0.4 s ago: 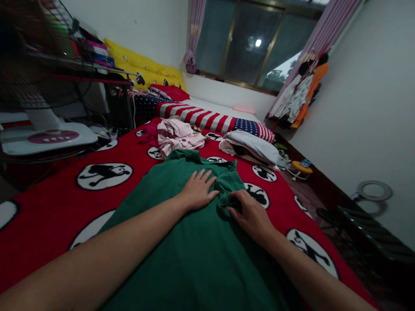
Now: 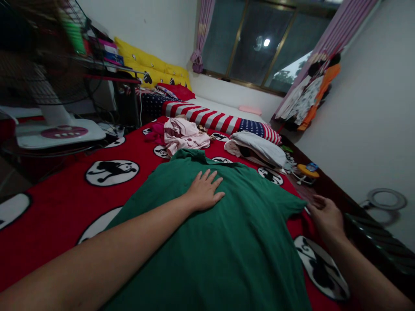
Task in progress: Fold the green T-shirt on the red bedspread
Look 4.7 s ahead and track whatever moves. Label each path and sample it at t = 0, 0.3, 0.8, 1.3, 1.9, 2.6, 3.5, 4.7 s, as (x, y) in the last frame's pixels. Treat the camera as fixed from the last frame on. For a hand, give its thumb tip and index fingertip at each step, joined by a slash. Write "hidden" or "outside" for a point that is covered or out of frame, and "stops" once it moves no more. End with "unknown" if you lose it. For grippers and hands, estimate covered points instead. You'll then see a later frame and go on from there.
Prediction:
green T-shirt: (214, 238) (212, 231) (212, 231) (204, 215) (200, 218) (200, 219) (196, 214) (206, 211)
left hand: (226, 193)/(223, 178) (225, 193)/(223, 178) (225, 194)/(223, 179) (189, 150)/(192, 144) (185, 156)/(182, 152) (189, 175)/(188, 165) (176, 131)/(171, 130) (181, 159)/(181, 159)

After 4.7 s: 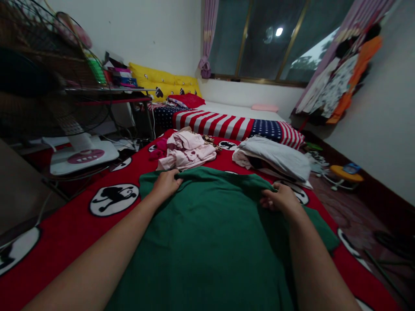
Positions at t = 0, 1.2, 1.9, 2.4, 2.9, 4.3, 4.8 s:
green T-shirt: (211, 238) (225, 221) (227, 225) (226, 222) (227, 219) (223, 237) (227, 230)
left hand: (182, 179)/(182, 179) (168, 212)/(176, 199) outside/(157, 282) (112, 301)/(151, 291) (130, 253)/(152, 236) (182, 265)/(197, 247) (236, 199)/(232, 183)
right hand: (261, 192)/(265, 191) (305, 257)/(297, 238) unknown

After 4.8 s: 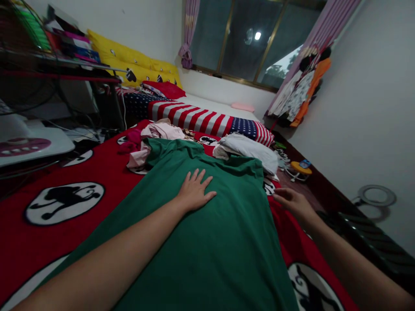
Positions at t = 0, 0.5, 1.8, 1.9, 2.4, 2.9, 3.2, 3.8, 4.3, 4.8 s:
green T-shirt: (206, 225) (193, 229) (209, 224) (207, 222) (210, 213) (205, 215) (204, 216) (193, 214) stops
left hand: (216, 193)/(212, 178) (207, 177)/(203, 167) (210, 189)/(208, 177) (210, 189)/(208, 177) (210, 189)/(208, 177) (211, 188)/(209, 177) (208, 188)/(208, 178) (164, 150)/(161, 141) (156, 151)/(153, 147) (150, 142)/(148, 137)
right hand: (271, 195)/(272, 192) (211, 210)/(203, 212) (268, 175)/(268, 171) (251, 168)/(249, 166) (215, 160)/(215, 159) (206, 160)/(205, 155) (205, 163)/(204, 158) (204, 180)/(202, 176) stops

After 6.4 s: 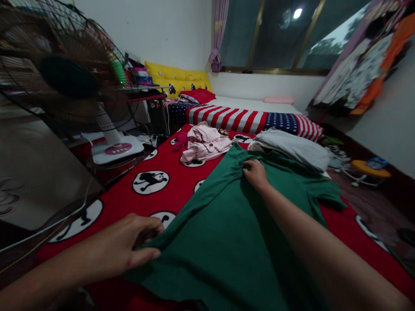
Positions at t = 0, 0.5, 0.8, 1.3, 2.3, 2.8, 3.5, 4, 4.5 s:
green T-shirt: (240, 220) (260, 221) (255, 221) (253, 215) (255, 207) (251, 206) (256, 219) (258, 223) (260, 216)
left hand: (164, 252)/(160, 248) (222, 271)/(224, 263) outside (243, 182)/(239, 167) (246, 185)/(243, 173) stops
right hand: (244, 167)/(243, 160) (258, 151)/(254, 143) (261, 168)/(260, 163) (265, 170)/(267, 163) (259, 159)/(259, 159) (230, 156)/(233, 149) (284, 170)/(283, 168) (331, 197)/(338, 212) (330, 170)/(326, 175)

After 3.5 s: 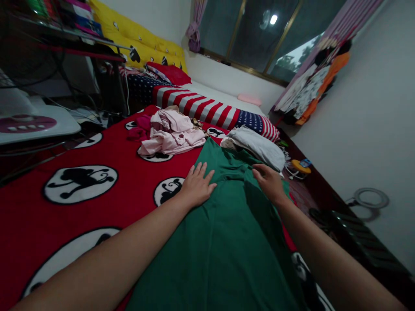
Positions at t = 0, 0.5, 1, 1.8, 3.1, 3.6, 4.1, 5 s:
green T-shirt: (224, 220) (224, 222) (227, 217) (214, 226) (211, 214) (209, 207) (209, 216) (217, 213)
left hand: (216, 184)/(213, 171) (217, 185)/(213, 171) (216, 185)/(213, 172) (214, 184)/(211, 171) (225, 162)/(225, 161) (225, 134)/(225, 134) (236, 183)/(239, 174) (234, 196)/(236, 184)
right hand: (253, 170)/(252, 167) (285, 194)/(288, 207) (291, 173)/(287, 177) (219, 184)/(219, 172) unknown

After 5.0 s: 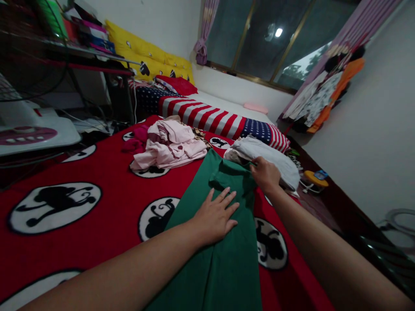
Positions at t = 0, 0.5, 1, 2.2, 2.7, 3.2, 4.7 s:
green T-shirt: (217, 242) (219, 245) (209, 251) (206, 267) (207, 268) (214, 294) (223, 221)
left hand: (237, 223)/(240, 206) (237, 224)/(239, 199) (230, 211)/(229, 189) (147, 280)/(170, 288) outside outside (233, 231)/(230, 204)
right hand: (251, 166)/(252, 163) (232, 163)/(230, 159) (238, 199)/(236, 186) outside outside outside (239, 205)/(238, 200)

